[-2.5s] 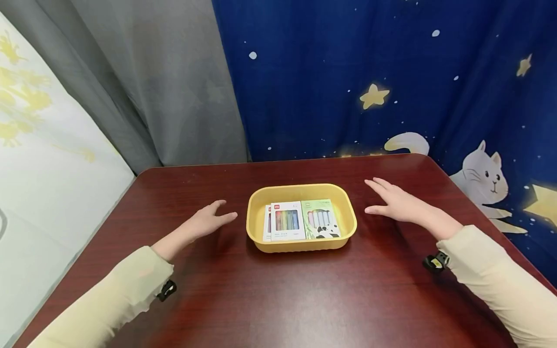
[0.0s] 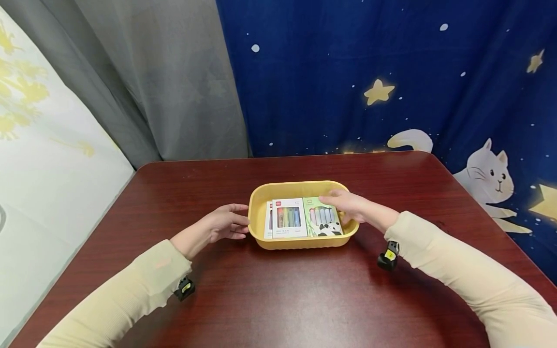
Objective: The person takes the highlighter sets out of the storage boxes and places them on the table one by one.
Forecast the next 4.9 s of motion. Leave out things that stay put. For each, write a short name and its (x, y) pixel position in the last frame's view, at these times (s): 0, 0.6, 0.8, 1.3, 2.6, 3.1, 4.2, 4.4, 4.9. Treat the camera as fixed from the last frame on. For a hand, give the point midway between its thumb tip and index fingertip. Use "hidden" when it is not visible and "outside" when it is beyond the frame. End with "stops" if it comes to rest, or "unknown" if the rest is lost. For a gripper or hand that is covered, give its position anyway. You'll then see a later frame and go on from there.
green panda highlighter box: (323, 217) (323, 216) (321, 217) (312, 217) (310, 214) (311, 213) (306, 213) (302, 222) (288, 244)
right hand: (318, 197) (318, 198) (317, 198) (316, 199) (315, 203) (317, 202) (313, 202) (308, 207) (296, 224)

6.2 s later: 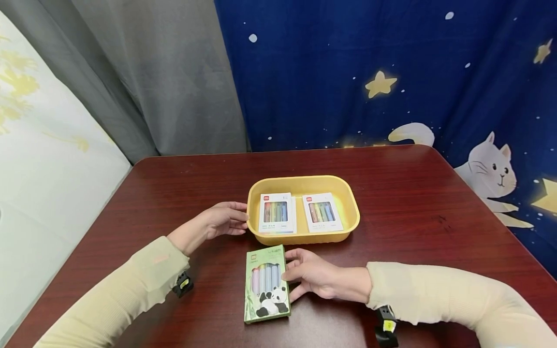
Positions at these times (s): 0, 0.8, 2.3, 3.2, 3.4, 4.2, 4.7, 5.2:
right hand: (277, 268) (276, 273) (291, 237) (292, 179) (291, 178) (284, 187) (282, 188) (281, 197)

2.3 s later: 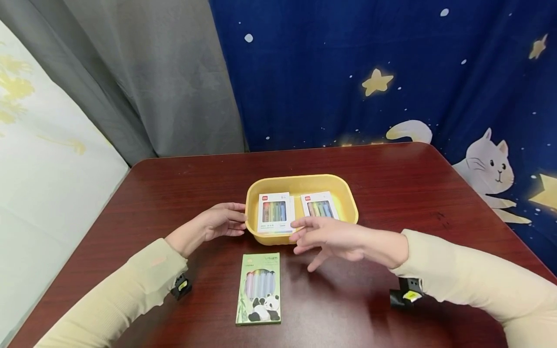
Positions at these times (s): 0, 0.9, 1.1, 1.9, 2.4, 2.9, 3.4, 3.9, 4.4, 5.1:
white highlighter box: (274, 212) (274, 212) (274, 212) (274, 212) (273, 211) (272, 209) (272, 209) (273, 208) (275, 207) (279, 200)
right hand: (290, 237) (290, 179) (289, 178) (282, 187) (280, 188) (279, 196) (278, 196) (280, 198) (282, 195) (288, 188)

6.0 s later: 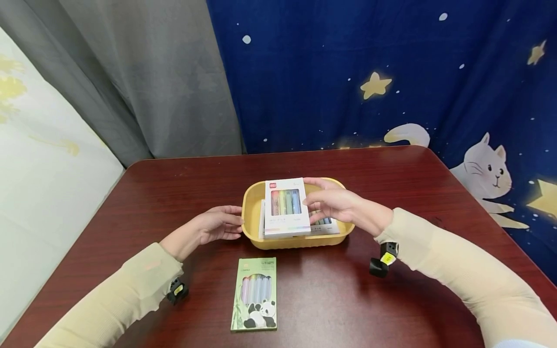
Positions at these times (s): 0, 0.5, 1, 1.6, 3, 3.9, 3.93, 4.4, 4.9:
white highlighter box: (286, 207) (293, 222) (301, 247) (303, 271) (298, 285) stops
right hand: (298, 193) (304, 206) (313, 227) (314, 250) (310, 266) (308, 271) (308, 271) (308, 272) (315, 279)

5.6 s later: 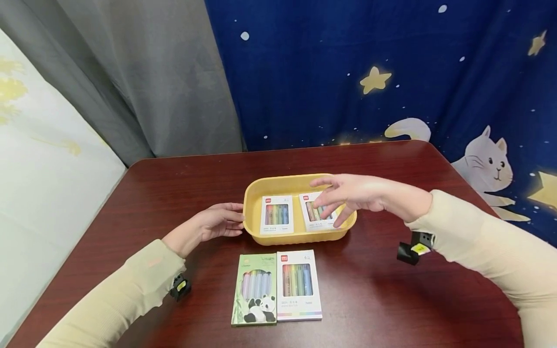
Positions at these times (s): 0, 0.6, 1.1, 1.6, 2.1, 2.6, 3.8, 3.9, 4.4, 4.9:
right hand: (309, 195) (299, 168) (283, 174) (284, 186) (283, 191) (277, 193) (275, 190) (276, 190) (277, 193) (273, 203)

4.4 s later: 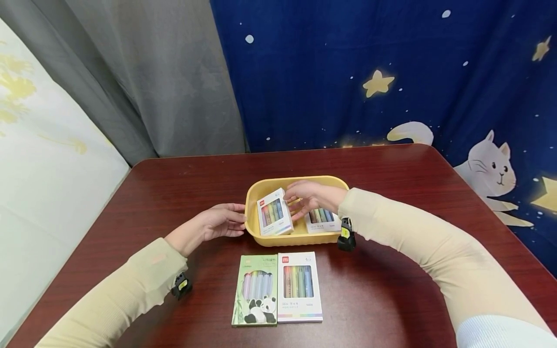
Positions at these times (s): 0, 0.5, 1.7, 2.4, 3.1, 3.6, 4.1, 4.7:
white highlighter box: (274, 213) (274, 212) (283, 202) (295, 198) (322, 215) (343, 234) (358, 260) (348, 277)
right hand: (279, 194) (275, 204) (289, 190) (304, 187) (330, 201) (351, 220) (363, 245) (357, 264)

